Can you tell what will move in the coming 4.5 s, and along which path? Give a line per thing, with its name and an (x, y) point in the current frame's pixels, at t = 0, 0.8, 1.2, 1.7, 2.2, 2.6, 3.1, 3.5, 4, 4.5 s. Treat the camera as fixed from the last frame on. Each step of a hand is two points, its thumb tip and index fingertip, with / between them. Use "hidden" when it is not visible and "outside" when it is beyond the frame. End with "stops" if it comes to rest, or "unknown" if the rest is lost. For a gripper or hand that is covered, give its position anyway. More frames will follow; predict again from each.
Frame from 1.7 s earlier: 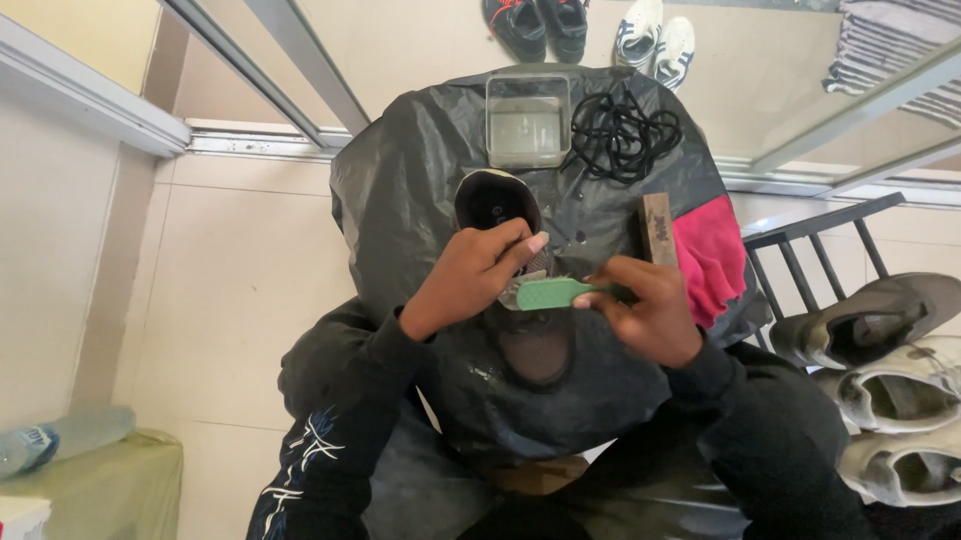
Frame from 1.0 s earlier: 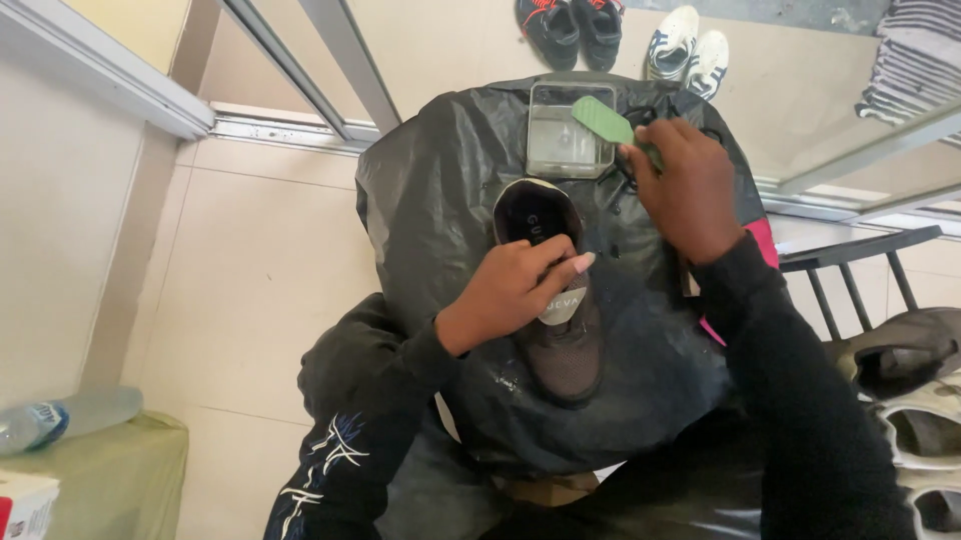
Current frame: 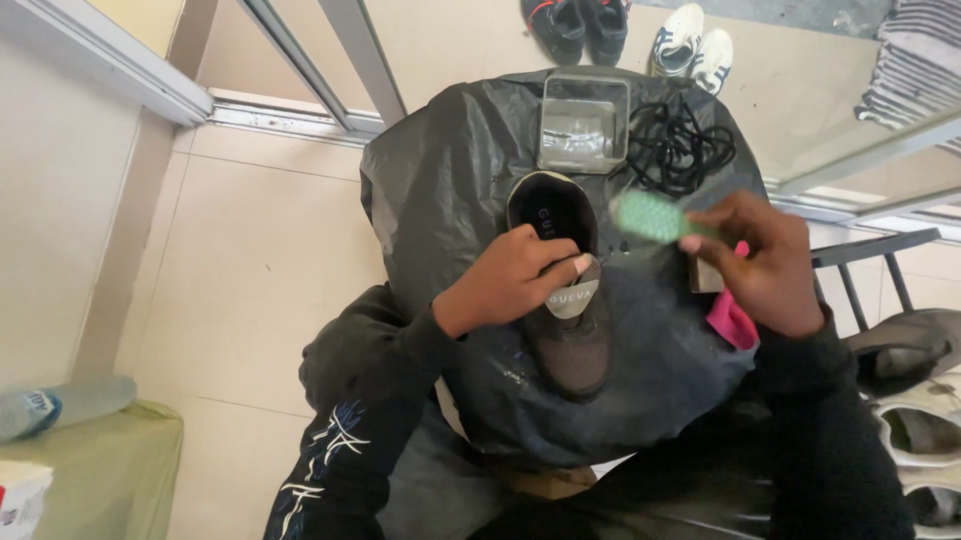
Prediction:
green scrubbing brush: (659, 219) (605, 287) (597, 310) (593, 318) (597, 304) (565, 327) (601, 286) (585, 312) (597, 293) (581, 322)
left hand: (585, 263)/(559, 284) (584, 251)/(582, 269) (579, 246)/(572, 274) (580, 244)/(568, 273) (583, 244)/(575, 266) (587, 243)/(577, 274) stops
right hand: (682, 241)/(697, 232) (631, 293)/(642, 302) (629, 303)/(641, 321) (619, 307)/(638, 318) (635, 300)/(642, 321) (587, 319)/(612, 335) (634, 281)/(649, 301) (657, 361)/(628, 318) (654, 340)/(645, 310) (620, 300)/(626, 328)

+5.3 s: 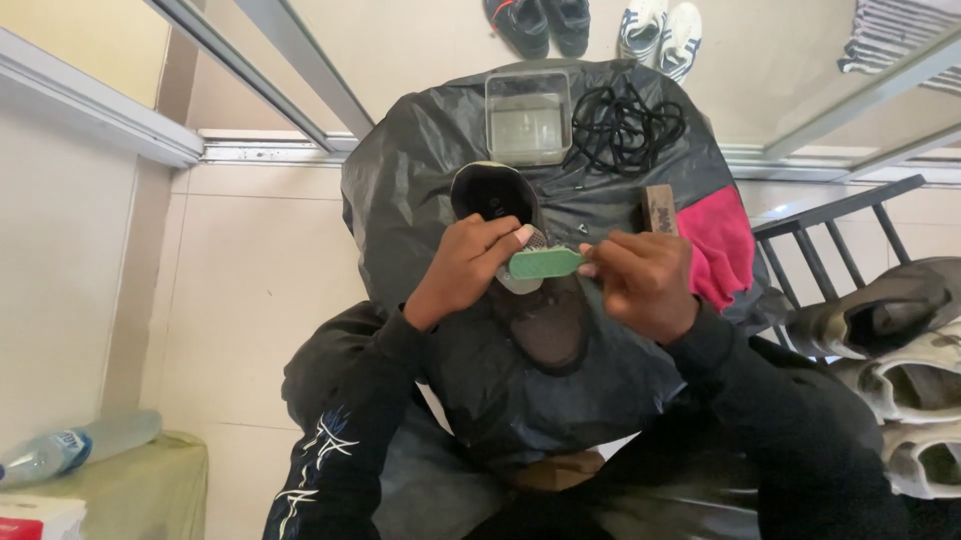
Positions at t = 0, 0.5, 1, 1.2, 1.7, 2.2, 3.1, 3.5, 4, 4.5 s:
green scrubbing brush: (553, 262) (531, 306) (550, 262) (544, 276) (538, 302) (547, 256) (556, 243) (566, 249) (575, 245) (576, 276)
left hand: (524, 226)/(511, 260) (523, 224)/(511, 261) (521, 229)/(514, 261) (521, 228)/(513, 261) (523, 237)/(512, 262) (503, 226)/(532, 234) (505, 222)/(534, 254) (511, 222)/(514, 269) (513, 234)/(524, 258) (532, 243)/(510, 267)
right hand: (586, 257)/(596, 272) (554, 295)/(573, 304) (574, 256)/(588, 266) (574, 258)/(580, 264) (564, 278)/(570, 292) (580, 245)/(589, 266) (579, 243)/(597, 245) (587, 248)/(605, 246) (594, 247)/(606, 237) (597, 265)/(603, 260)

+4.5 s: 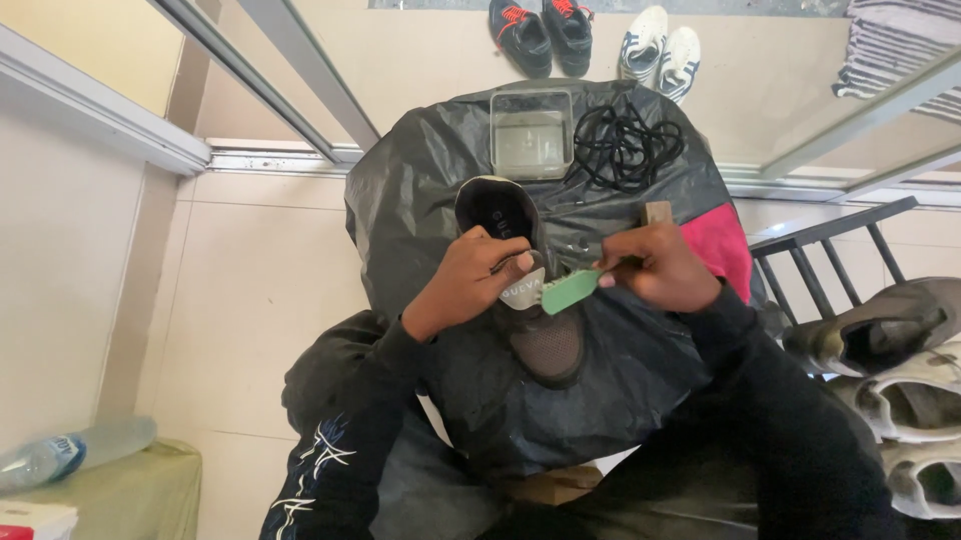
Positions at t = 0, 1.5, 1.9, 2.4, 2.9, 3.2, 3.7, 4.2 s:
green scrubbing brush: (577, 288) (557, 282) (536, 304) (532, 283) (548, 271) (530, 294) (549, 269) (542, 273)
left hand: (535, 255)/(512, 278) (530, 251)/(513, 276) (491, 248)/(538, 256) (481, 253)/(535, 267) (485, 255)/(539, 262) (493, 257)/(533, 265) (499, 262)/(525, 239) (489, 255)/(528, 227)
right hand: (597, 277)/(603, 272) (586, 273)/(602, 290) (562, 288)/(578, 306) (575, 277)/(577, 302) (581, 266)/(595, 288) (569, 287)/(572, 308) (601, 267)/(594, 285) (584, 274)/(589, 292)

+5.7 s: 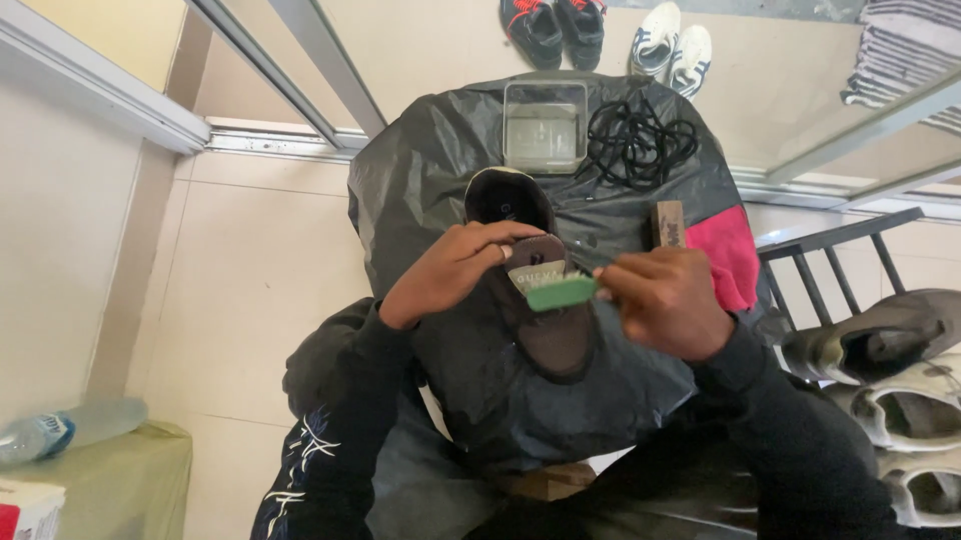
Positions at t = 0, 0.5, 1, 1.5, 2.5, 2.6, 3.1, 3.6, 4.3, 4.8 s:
green scrubbing brush: (569, 293) (588, 283) (559, 315) (562, 311) (566, 315) (568, 288) (562, 324) (594, 297) (556, 131) (630, 168)
dark brown mesh sneaker: (535, 276) (533, 274) (532, 277) (533, 275) (533, 277) (531, 275) (529, 274) (532, 279) (518, 244) (524, 259)
left hand: (510, 243)/(553, 224) (546, 265)/(541, 259) (550, 269)/(544, 257) (546, 264)/(546, 239) (522, 261)/(549, 218) (522, 254)/(545, 202) (526, 270)/(532, 215) (537, 281)/(510, 264) (539, 260)/(505, 256) (525, 263)/(493, 259)
right hand: (612, 282)/(613, 300) (617, 272)/(623, 275) (586, 307)/(584, 300) (585, 299)/(591, 304) (593, 307)/(596, 299) (593, 281)/(603, 286) (588, 312)/(589, 307) (616, 292)/(624, 282) (578, 138)/(583, 129) (640, 194)/(661, 181)

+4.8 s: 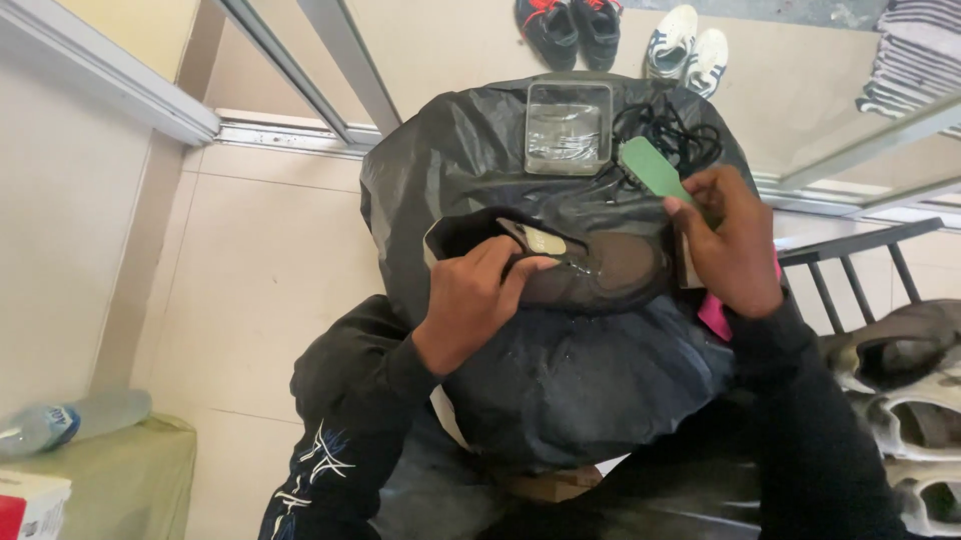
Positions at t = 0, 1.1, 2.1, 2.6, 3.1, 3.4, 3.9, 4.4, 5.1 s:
green scrubbing brush: (656, 172) (675, 227) (625, 274) (569, 320) (654, 248) (647, 248) (580, 308) (636, 268) (598, 307)
dark brown mesh sneaker: (550, 262) (575, 234) (570, 223) (573, 221) (588, 227) (597, 228) (608, 237) stops
left hand: (551, 267)/(517, 262) (500, 225)/(516, 249) (483, 223)/(501, 247) (483, 217)/(500, 246) (503, 229)/(517, 255) (532, 244)/(541, 268) (531, 250)/(541, 280) (531, 251)/(545, 277) (534, 252)/(551, 279)
right hand: (666, 199)/(688, 186) (691, 255)/(702, 233) (653, 286)/(642, 270) (601, 326)/(593, 321) (674, 270)/(672, 245) (678, 266)/(666, 245) (611, 317)/(600, 310) (662, 292)/(657, 270) (644, 355)/(625, 313)

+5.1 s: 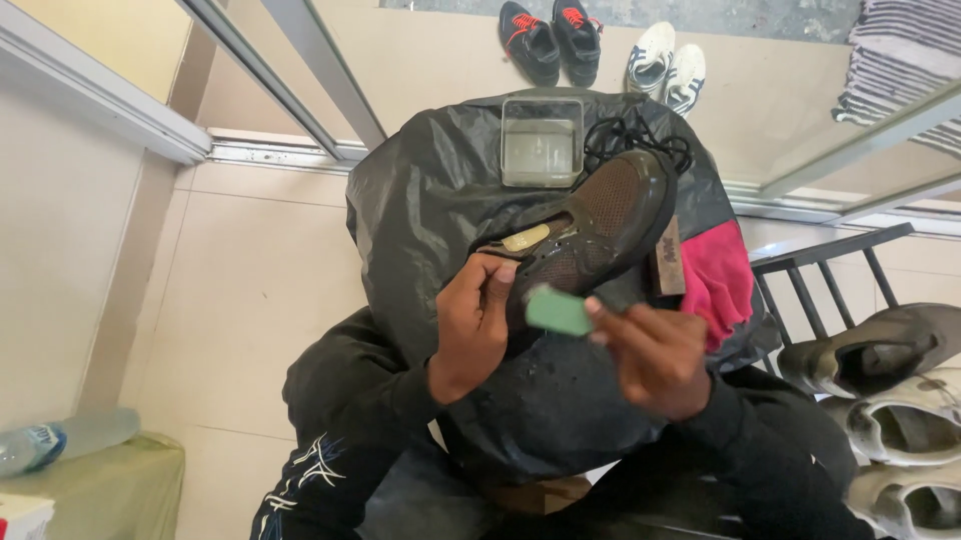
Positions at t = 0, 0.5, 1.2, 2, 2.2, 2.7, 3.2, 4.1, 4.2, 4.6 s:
green scrubbing brush: (565, 314) (596, 285) (611, 277) (556, 319) (608, 266) (537, 342) (569, 320) (571, 331) (597, 308) (563, 336)
dark brown mesh sneaker: (575, 246) (574, 242) (565, 239) (576, 256) (580, 259) (565, 259) (554, 236) (555, 253) (554, 246) (559, 254)
left hand: (499, 261)/(517, 287) (490, 254)/(502, 276) (477, 251)/(499, 270) (507, 262)/(520, 290) (517, 269)/(524, 295) (496, 255)/(509, 287) (463, 232)/(481, 260) (457, 236)/(479, 263) (455, 231)/(477, 255) (469, 230)/(492, 257)
right hand: (607, 359)/(591, 320) (633, 304)/(621, 297) (647, 289)/(628, 272) (605, 325)/(573, 314) (644, 284)/(628, 265) (587, 340)/(558, 335) (600, 320)/(585, 311) (615, 331)/(598, 329) (630, 313)/(617, 301) (620, 341)/(592, 332)

